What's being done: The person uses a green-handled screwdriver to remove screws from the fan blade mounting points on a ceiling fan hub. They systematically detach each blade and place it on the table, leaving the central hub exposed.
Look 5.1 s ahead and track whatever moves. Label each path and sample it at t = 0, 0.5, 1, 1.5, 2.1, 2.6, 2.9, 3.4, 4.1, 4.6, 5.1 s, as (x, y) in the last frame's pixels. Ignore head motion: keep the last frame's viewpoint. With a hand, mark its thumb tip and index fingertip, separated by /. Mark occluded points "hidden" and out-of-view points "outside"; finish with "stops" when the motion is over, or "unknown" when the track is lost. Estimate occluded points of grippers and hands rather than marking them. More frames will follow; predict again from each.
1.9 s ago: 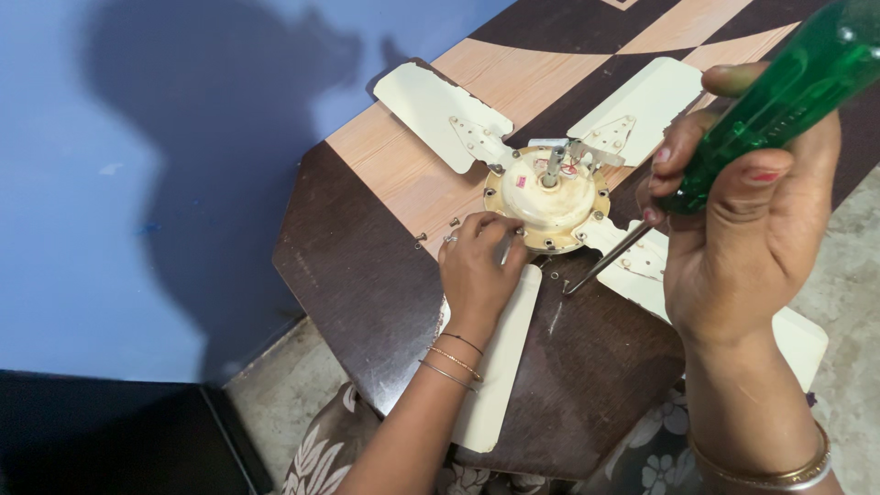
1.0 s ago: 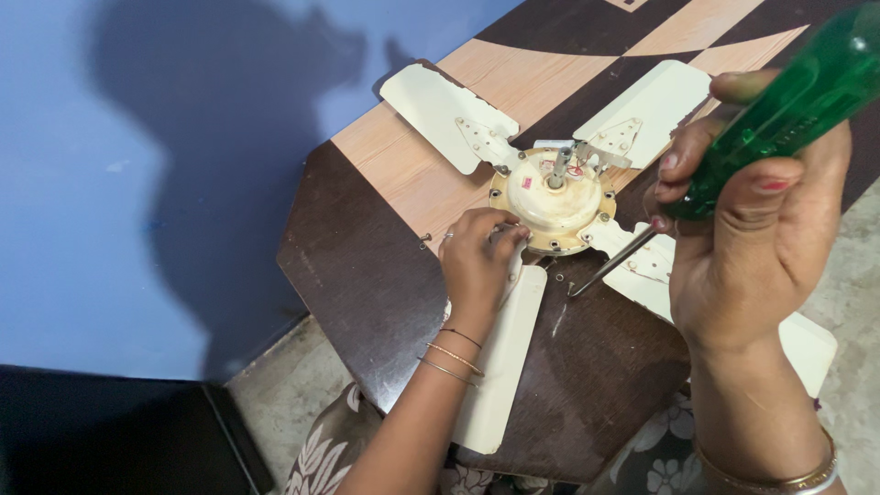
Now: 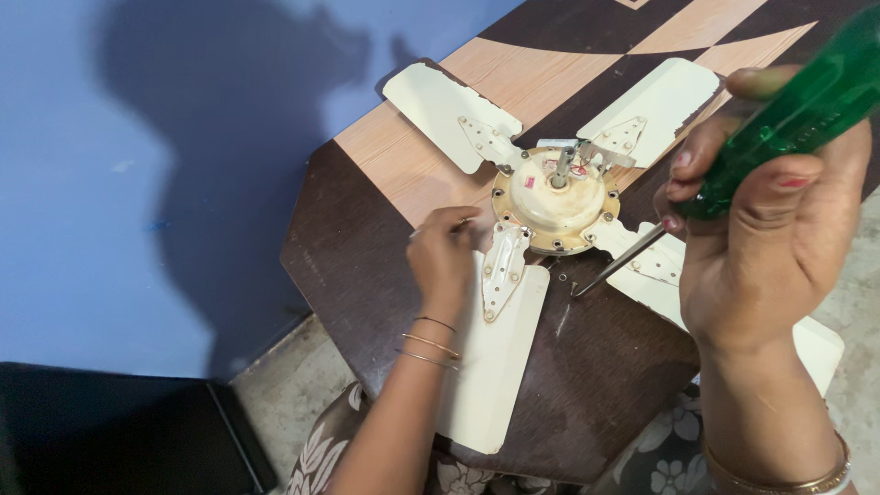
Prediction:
green-handled screwdriver: (736, 166) (730, 164) (735, 167) (722, 164) (721, 211) (730, 212) (701, 206) (691, 211) (693, 219) (688, 224) (694, 213)
cream fan blade: (495, 340) (495, 340) (495, 340) (488, 352) (503, 361) (399, 296) (389, 285) (396, 275) (398, 268) (396, 268) (389, 241)
left hand: (471, 225)/(474, 212) (522, 223)/(517, 224) (435, 223)/(432, 223) (478, 233)/(458, 235) (483, 261)/(490, 265) (354, 242)/(364, 241) (341, 246)/(350, 244) (367, 245)/(360, 237) (377, 247)/(324, 228) (435, 301)/(383, 228) (438, 307)/(402, 232)
right hand: (789, 186)/(746, 128) (779, 181)/(738, 126) (786, 191)/(745, 128) (765, 180)/(723, 106) (755, 246)/(695, 156) (766, 252)/(700, 172) (726, 243)/(678, 175) (717, 247)/(674, 177) (726, 251)/(679, 180) (722, 253)/(677, 182) (731, 239)/(684, 173)

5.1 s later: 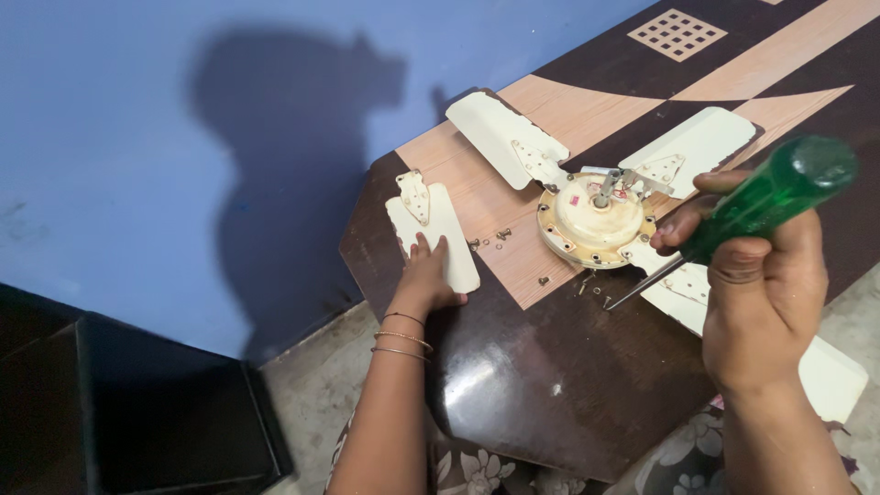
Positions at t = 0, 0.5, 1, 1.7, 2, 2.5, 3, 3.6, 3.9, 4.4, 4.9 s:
green-handled screwdriver: (718, 228) (721, 225) (820, 286) (865, 300) (860, 302) (867, 304) (868, 326) (845, 320) (820, 313) (829, 311) (853, 322)
cream fan blade: (432, 239) (427, 210) stops
bunch of small screws and washers: (492, 239) (492, 239) (492, 239) (492, 239) (492, 239) (492, 239) (492, 250) (488, 245) (481, 241) (482, 240) (467, 250)
left hand: (466, 307)/(439, 235) (450, 266)/(446, 232) (593, 306)/(597, 261) (609, 341)/(618, 309) (641, 336)/(627, 295) (618, 329)/(587, 277) (561, 292)/(528, 248) (574, 287)/(541, 245) (573, 265)/(532, 214) (566, 265)/(516, 216) (532, 265)/(510, 237)
right hand: (746, 248)/(713, 197) (752, 239)/(718, 191) outside outside outside outside outside/(861, 196) (868, 226)/(817, 204) (859, 217)/(814, 197) (862, 204)/(818, 181) outside

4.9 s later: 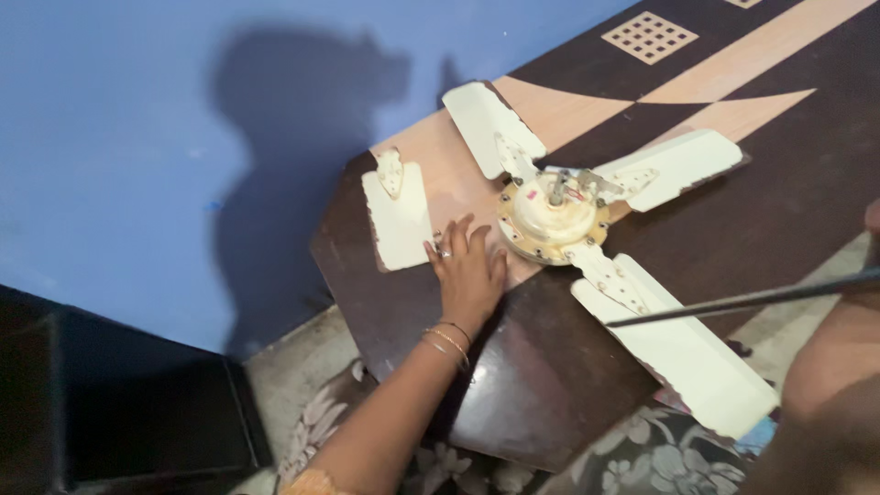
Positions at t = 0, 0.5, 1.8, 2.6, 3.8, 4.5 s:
green-handled screwdriver: (777, 294) (815, 285) (652, 167) (638, 188) (631, 185) (652, 186)
cream fan blade: (664, 336) (681, 339) (480, 321) stops
left hand: (505, 256)/(484, 229) (590, 269)/(589, 269) (548, 268)/(537, 240) (551, 265)/(539, 240) (549, 266)/(536, 240) (543, 260)/(533, 241)
right hand: (855, 225)/(815, 204) outside/(871, 243) (710, 168)/(685, 144) (686, 208)/(669, 179) (681, 205)/(665, 175) (723, 175)/(700, 145)

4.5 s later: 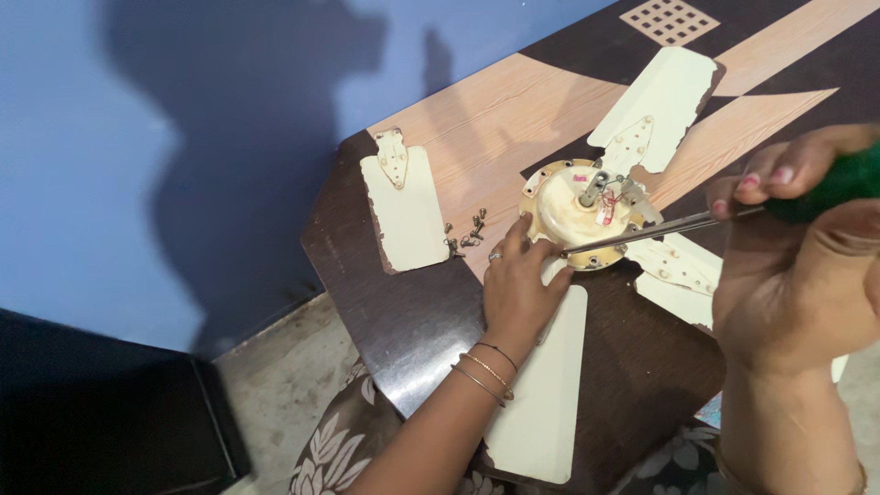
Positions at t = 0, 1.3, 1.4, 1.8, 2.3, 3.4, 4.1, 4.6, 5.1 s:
green-handled screwdriver: (749, 210) (746, 197) (742, 191) (729, 181) (730, 192) (731, 198) (790, 204) (732, 176) (718, 182)
left hand: (566, 274)/(556, 251) (566, 275)/(555, 254) (566, 274)/(555, 253) (567, 274)/(556, 254) (568, 274)/(555, 254) (567, 274)/(554, 253) (571, 267)/(556, 251) (564, 257)/(558, 249) (565, 254)/(556, 244)
right hand: (863, 205)/(817, 163) (722, 194)/(790, 128) (708, 191)/(760, 139) (715, 197)/(763, 120) (754, 200)/(798, 114) (782, 209)/(805, 108) (843, 205)/(821, 166) (719, 178)/(767, 130) (702, 179)/(755, 133)

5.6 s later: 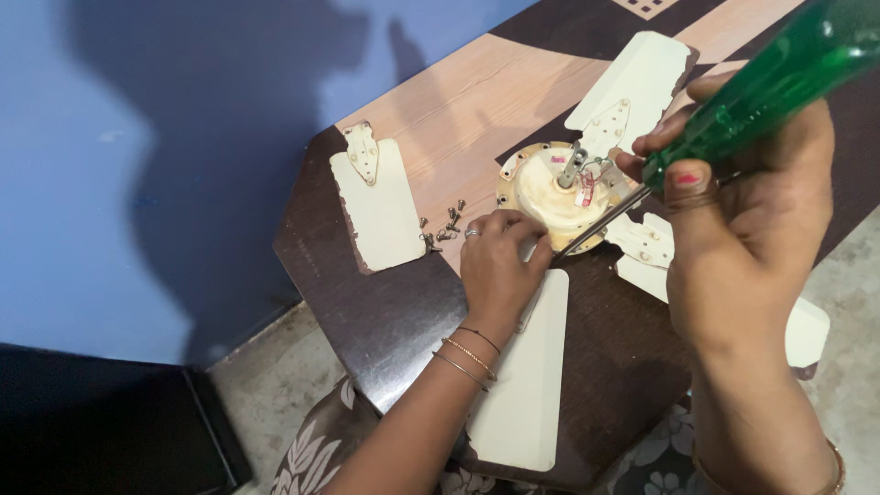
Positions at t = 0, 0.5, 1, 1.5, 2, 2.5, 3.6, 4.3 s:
green-handled screwdriver: (694, 147) (686, 145) (689, 148) (700, 143) (716, 144) (709, 142) (705, 134) (683, 136)
right hand: (672, 155)/(732, 97) (663, 155)/(720, 97) (667, 155)/(723, 98) (687, 151)/(742, 99) (711, 149)/(758, 93) (700, 147)/(752, 95) (693, 139)/(741, 81) (651, 157)/(704, 76)

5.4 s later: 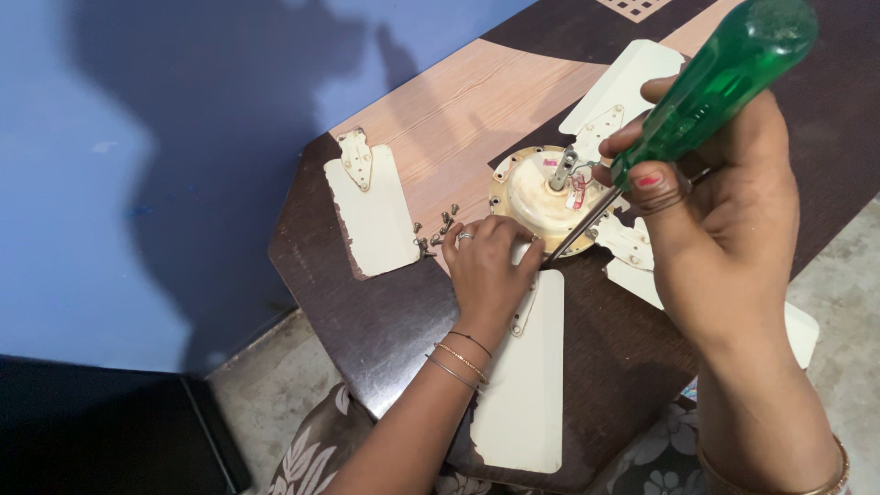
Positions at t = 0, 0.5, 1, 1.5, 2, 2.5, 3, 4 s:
left hand: (540, 245)/(526, 242) (539, 243)/(529, 241) (539, 239)/(520, 235) (473, 216)/(468, 213) (430, 224)/(433, 222) (508, 238)/(517, 234) (528, 243)/(518, 245) (436, 218)/(434, 215)
right hand: (633, 164)/(683, 81) (632, 162)/(674, 86) (631, 163)/(672, 91) (651, 155)/(696, 81) (653, 159)/(704, 78) (640, 159)/(674, 88) (644, 152)/(686, 83) (626, 166)/(660, 98)

